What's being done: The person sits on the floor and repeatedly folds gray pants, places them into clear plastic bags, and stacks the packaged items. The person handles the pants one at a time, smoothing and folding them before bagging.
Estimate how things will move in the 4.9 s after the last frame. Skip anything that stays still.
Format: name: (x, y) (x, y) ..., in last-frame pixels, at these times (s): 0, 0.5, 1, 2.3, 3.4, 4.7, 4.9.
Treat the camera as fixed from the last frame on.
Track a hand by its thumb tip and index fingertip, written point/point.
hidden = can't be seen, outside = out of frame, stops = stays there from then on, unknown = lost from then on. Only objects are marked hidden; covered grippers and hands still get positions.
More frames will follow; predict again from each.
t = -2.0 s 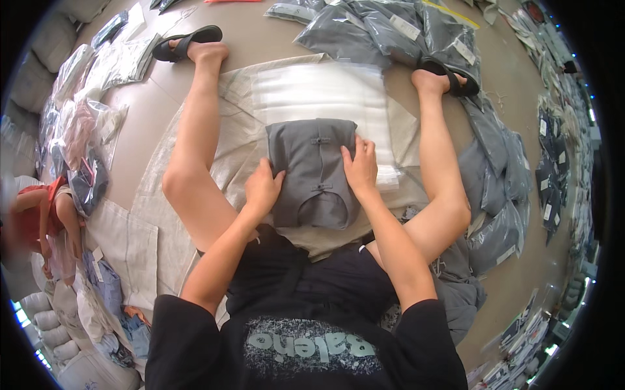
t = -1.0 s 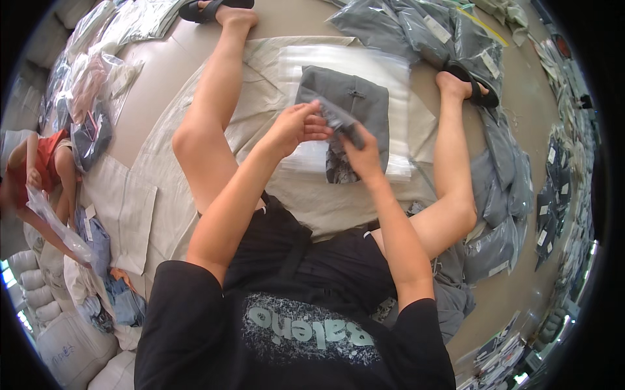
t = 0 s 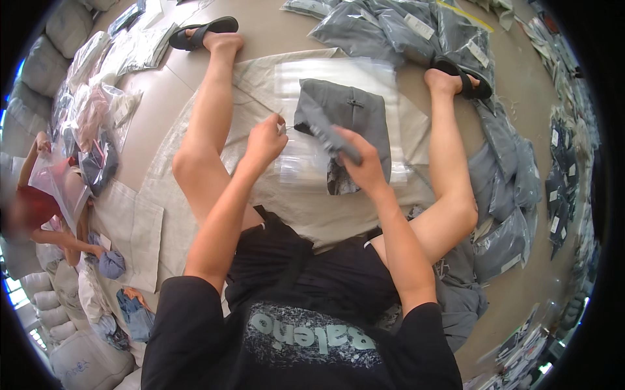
gray garment with patterned trim: (345, 134) (330, 141) (334, 141) (398, 124) (311, 198) (328, 173) (327, 177)
clear plastic bag: (337, 74) (337, 74) (337, 74) (318, 124) (374, 117) (324, 117) (350, 134)
left hand: (282, 135)/(279, 125) (299, 130)/(291, 120) (304, 124)/(297, 123) (303, 149)/(305, 131) (314, 164)/(315, 163) (275, 146)/(279, 142) (304, 150)/(311, 144)
right hand: (335, 155)/(336, 130) (355, 140)/(351, 128) (361, 130)/(365, 130) (405, 116)/(410, 99) (333, 211)/(330, 180) (332, 173)/(340, 169) (310, 180)/(319, 163)

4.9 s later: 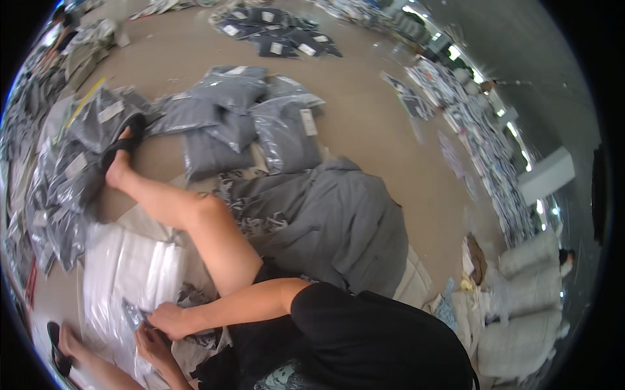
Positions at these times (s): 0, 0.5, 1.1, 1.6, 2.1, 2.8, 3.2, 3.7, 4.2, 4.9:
gray garment with patterned trim: (171, 318) (149, 314) (146, 306) (144, 310) (137, 305) (126, 288) (133, 288) stops
clear plastic bag: (117, 317) (124, 307) (119, 305) (121, 309) (126, 306) (126, 293) (131, 289) (136, 290) (139, 287) (138, 282)
left hand: (145, 331)/(140, 324) (158, 335)/(157, 325) (162, 349)/(159, 349) (158, 354)/(157, 355) (177, 350)/(167, 347) (166, 330)/(163, 333) (175, 333)/(171, 337) (182, 341)/(176, 343) (184, 283)/(180, 284) (168, 331)/(160, 331)
right hand: (171, 333)/(158, 320) (151, 319)/(148, 299) (139, 305)/(136, 292) (134, 306)/(139, 308) (124, 300)/(127, 282) (120, 296)/(111, 257) (162, 324)/(145, 326) (181, 321)/(160, 308) (176, 270)/(186, 266) (182, 263)/(190, 258)

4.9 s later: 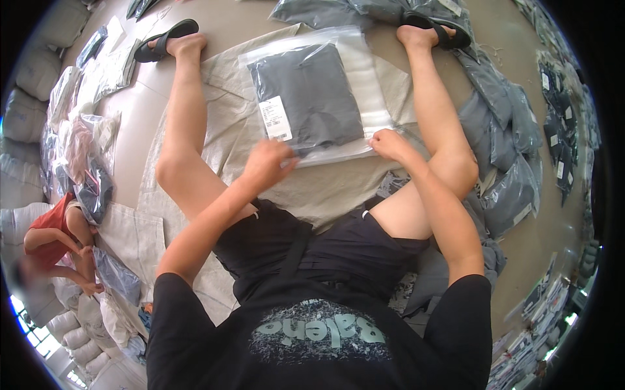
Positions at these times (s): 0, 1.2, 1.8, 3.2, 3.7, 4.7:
gray garment with patterned trim: (307, 100) (457, 56) (525, 136) hidden hidden hidden
clear plastic bag: (316, 99) (456, 57) (525, 136) hidden hidden hidden
gray garment with patterned trim: (520, 315) (520, 315) (451, 279) (213, 123) (236, 117) (244, 63)
left hand: (293, 156)/(288, 146) (268, 95)/(273, 98) (246, 84)/(251, 82) (174, 148)/(169, 134) (200, 120)/(208, 104) (79, 7)/(80, 19)
right hand: (371, 142)/(377, 148) (504, 72)/(498, 69) (489, 280)/(488, 294) (333, 141)/(326, 144) (268, 170)/(274, 156) outside

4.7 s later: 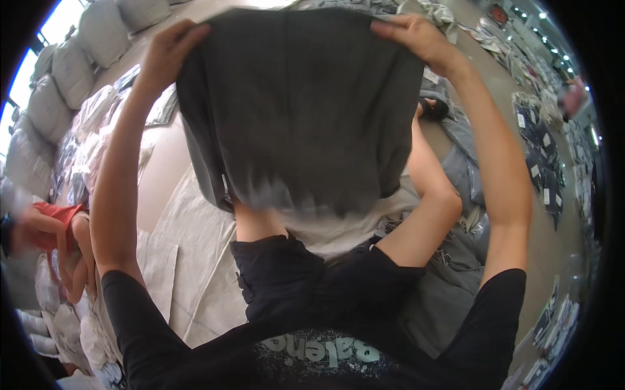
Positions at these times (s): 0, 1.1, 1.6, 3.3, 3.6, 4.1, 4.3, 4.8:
gray garment with patterned trim: (298, 112) (308, 36) (311, 78) (326, 148) (322, 134) (326, 190) (320, 199) (322, 172)
left hand: (204, 30)/(196, 40) outside outside (331, 174)/(342, 165) (329, 170)/(334, 164) (296, 194)/(306, 183) (280, 183)/(283, 177) (300, 168)/(293, 170)
right hand: (376, 30)/(371, 34) outside outside (353, 102)/(364, 95) (342, 83)/(340, 78) (372, 226)/(362, 225) (366, 194)/(363, 190) (338, 154)/(352, 141)

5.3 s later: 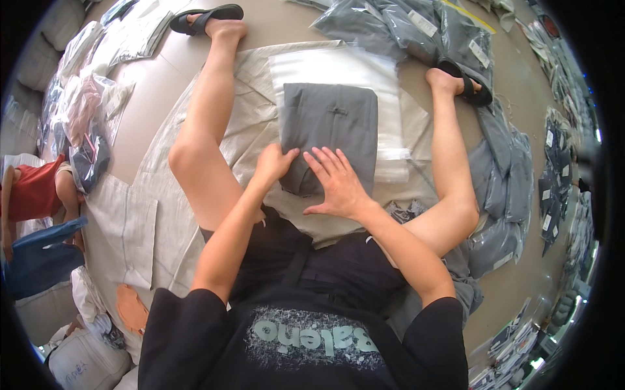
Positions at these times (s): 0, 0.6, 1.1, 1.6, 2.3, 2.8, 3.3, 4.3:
gray garment with patterned trim: (329, 136) (340, 132) (339, 131) (331, 140) (333, 142) (331, 145) (327, 140) (484, 172)
clear plastic bag: (335, 73) (335, 73) (335, 73) (335, 73) (335, 73) (335, 73) (335, 73) (341, 114)
left hand: (300, 151)/(286, 151) (310, 125)/(312, 132) (303, 149)/(296, 143) (278, 123)/(283, 128) (305, 131)/(285, 115) (305, 131)/(300, 132) (324, 139)/(308, 130) (318, 138)/(321, 124)
right hand: (310, 197)/(314, 148) (345, 147)/(345, 137) (346, 147)/(343, 139) (304, 200)/(303, 165) (355, 132)/(364, 125) (350, 139)/(355, 131) (334, 134)/(342, 125) (478, 162)/(464, 147)

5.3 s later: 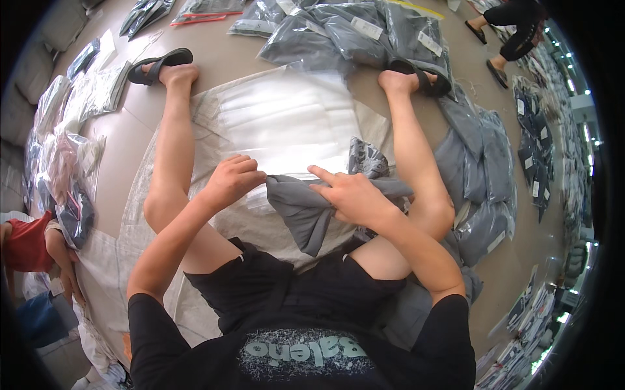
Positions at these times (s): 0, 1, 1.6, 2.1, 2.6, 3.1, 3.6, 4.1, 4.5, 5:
gray garment with patterned trim: (327, 200) (318, 199) (324, 206) (282, 220) (288, 222) (303, 197) (288, 200) (285, 197) (288, 181) (313, 173)
clear plastic bag: (288, 136) (308, 141) (298, 141) (306, 144) (285, 133) (288, 142) (284, 131) (272, 133) (287, 155) (314, 166)
left hand: (262, 181)/(261, 178) (258, 194)/(251, 182) (240, 178)/(230, 169) (258, 173)/(249, 171) (247, 148)/(246, 146) (279, 183)/(287, 173) (259, 176)/(263, 166) (245, 163)/(247, 157) (278, 207)/(291, 200) (276, 200)/(271, 195)
right hand: (341, 203)/(318, 187) (319, 208)/(314, 200) (323, 215)/(313, 203) (294, 228)/(280, 209) (301, 235)/(290, 214) (305, 192)/(316, 187) (291, 181)/(289, 175) (292, 177)/(284, 175) (292, 170)/(298, 168) (320, 165)/(301, 171)

